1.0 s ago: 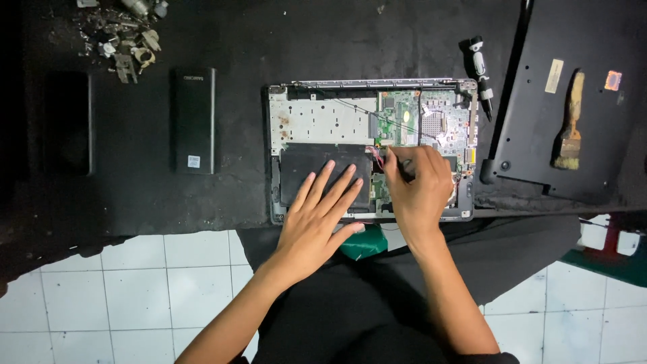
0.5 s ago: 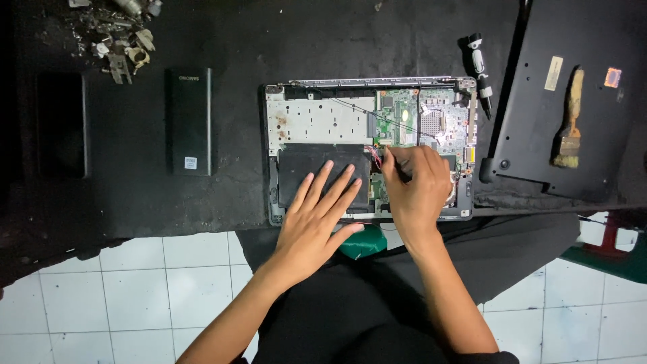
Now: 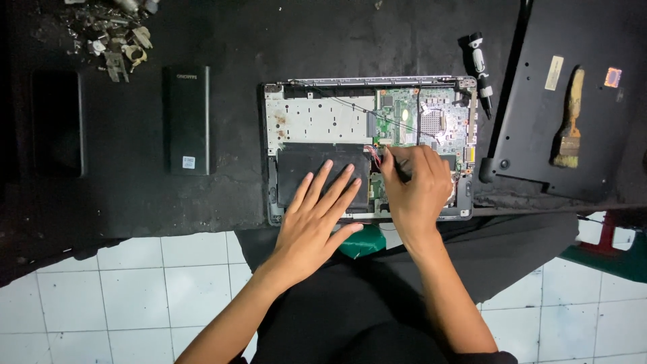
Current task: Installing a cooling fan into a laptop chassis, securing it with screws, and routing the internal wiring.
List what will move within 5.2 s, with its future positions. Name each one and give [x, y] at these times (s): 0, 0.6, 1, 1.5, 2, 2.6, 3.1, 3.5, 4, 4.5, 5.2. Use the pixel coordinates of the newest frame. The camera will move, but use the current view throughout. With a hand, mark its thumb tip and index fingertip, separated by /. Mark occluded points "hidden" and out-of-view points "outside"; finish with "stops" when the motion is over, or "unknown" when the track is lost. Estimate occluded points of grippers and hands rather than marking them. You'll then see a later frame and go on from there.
left hand: [362, 227]/[363, 182] [362, 227]/[362, 182] [362, 229]/[362, 185] [377, 143]/[377, 140] [374, 146]/[374, 144] [375, 145]/[370, 144] [374, 144]/[370, 144] [377, 144]/[378, 143] [368, 222]/[363, 165] [370, 225]/[366, 164] [374, 228]/[378, 172]
right hand: [390, 155]/[392, 154] [390, 154]/[391, 152] [389, 153]/[391, 150] [404, 147]/[399, 142] [404, 144]/[398, 146] [405, 144]/[399, 149] [402, 144]/[397, 147] [412, 149]/[406, 144] [476, 259]/[471, 254] [471, 251]/[466, 251] [522, 248]/[520, 245]

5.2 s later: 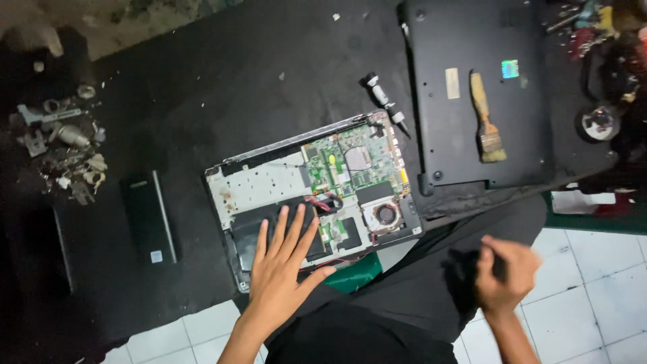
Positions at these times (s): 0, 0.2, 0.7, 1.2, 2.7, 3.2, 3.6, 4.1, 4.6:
wooden-handled paintbrush: [484, 118] [484, 118] [481, 113] [377, 50] [342, 14] [342, 55] [355, 85] stops
black and white screwdriver: [385, 102] [385, 102] [385, 102] [385, 102] [333, 36] [339, 28] stops
left hand: [333, 267]/[319, 216] [330, 260]/[313, 212] [327, 254]/[308, 206] [326, 253]/[306, 205] [320, 248]/[306, 205] [320, 247]/[307, 205] [318, 243]/[307, 206] stops
right hand: [490, 245]/[487, 242] [529, 172]/[529, 172] [473, 126]/[495, 121] [370, 53]/[387, 42] [331, 31]/[339, 23] [362, 62]/[317, 51] [372, 94]/[384, 86] [523, 143]/[558, 133] [516, 155]/[579, 124]

